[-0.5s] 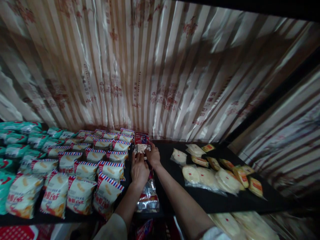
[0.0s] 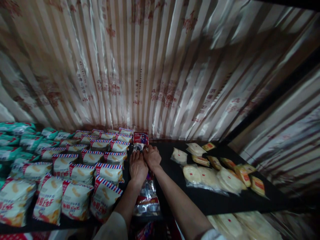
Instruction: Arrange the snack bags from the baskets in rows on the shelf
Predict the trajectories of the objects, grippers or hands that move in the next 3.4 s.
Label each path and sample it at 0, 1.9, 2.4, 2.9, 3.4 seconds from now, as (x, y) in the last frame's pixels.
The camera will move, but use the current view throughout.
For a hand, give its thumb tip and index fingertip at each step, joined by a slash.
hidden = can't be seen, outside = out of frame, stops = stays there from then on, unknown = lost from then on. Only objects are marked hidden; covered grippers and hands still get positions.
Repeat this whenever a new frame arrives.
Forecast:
red and silver snack packet: hidden outside outside outside (150, 185)
left hand: (143, 160)/(143, 154) outside outside outside/(138, 221) (141, 201)/(143, 186)
right hand: (146, 149)/(147, 147) outside/(152, 231) outside outside (153, 180)/(155, 171)

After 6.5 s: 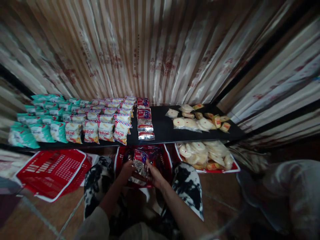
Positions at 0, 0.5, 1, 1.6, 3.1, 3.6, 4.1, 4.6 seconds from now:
red and silver snack packet: (139, 167) (142, 173) (150, 149) (148, 114) (150, 115) (148, 114) (144, 112) (144, 112)
left hand: (139, 166)/(139, 166) (141, 168)/(141, 165) (147, 145)/(142, 138) (142, 130)/(141, 123) (153, 133)/(153, 126) (152, 137)/(153, 130) stops

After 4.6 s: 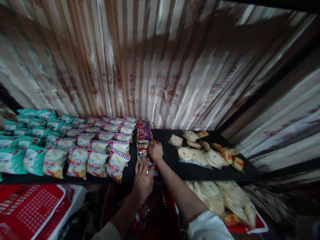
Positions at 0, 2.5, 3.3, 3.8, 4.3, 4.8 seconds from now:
red and silver snack packet: hidden (145, 214) (170, 210) (157, 150) (146, 142) (146, 143)
left hand: (151, 175)/(154, 167) (134, 202)/(137, 204) (147, 198)/(146, 191) (144, 179)/(150, 172) (145, 169)/(146, 156) (146, 168)/(147, 158)
right hand: (150, 143)/(151, 140) (148, 210)/(146, 205) (175, 221)/(170, 211) (161, 153)/(161, 152) (150, 148)/(154, 143) (152, 150)/(154, 147)

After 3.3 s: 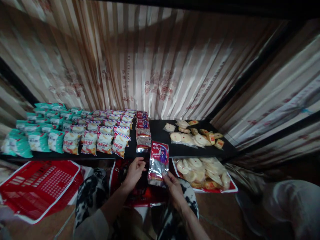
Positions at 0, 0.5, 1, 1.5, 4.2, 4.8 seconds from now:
red and silver snack packet: (158, 163) (152, 130) (143, 127) stops
red and silver snack packet: hidden hidden hidden hidden (142, 174) (149, 179)
left hand: (144, 162)/(144, 160) (142, 152)/(146, 147) (143, 147)/(144, 138) (144, 146)/(145, 140) (129, 178)/(131, 178) (139, 173)/(142, 177)
right hand: (163, 173)/(160, 171) (155, 133)/(156, 134) (147, 132)/(151, 129) (149, 134)/(151, 132) (139, 180)/(138, 179) (154, 182)/(154, 181)

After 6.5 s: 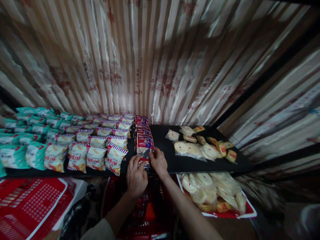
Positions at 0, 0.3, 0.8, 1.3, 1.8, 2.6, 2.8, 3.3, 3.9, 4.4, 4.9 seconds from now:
left hand: (141, 169)/(146, 161) (147, 164)/(151, 154) (154, 147)/(153, 141) (151, 149)/(149, 142) (150, 149)/(148, 141) (146, 150)/(145, 143) stops
right hand: (152, 153)/(153, 149) (152, 152)/(153, 149) (156, 153)/(154, 151) (155, 134)/(152, 134) (151, 133)/(150, 131) (140, 130)/(139, 124) (135, 127)/(135, 121) (136, 128)/(137, 123) (133, 127)/(135, 124) (145, 123)/(147, 120) (145, 125)/(146, 122)

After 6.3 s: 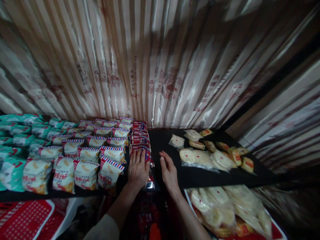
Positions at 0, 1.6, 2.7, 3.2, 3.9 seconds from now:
left hand: (147, 162)/(145, 151) (146, 168)/(143, 157) (147, 179)/(148, 169) outside (126, 231)/(129, 225)
right hand: (161, 157)/(158, 154) (150, 141)/(147, 138) (163, 153)/(160, 148) (140, 226)/(136, 222) (142, 229)/(142, 233)

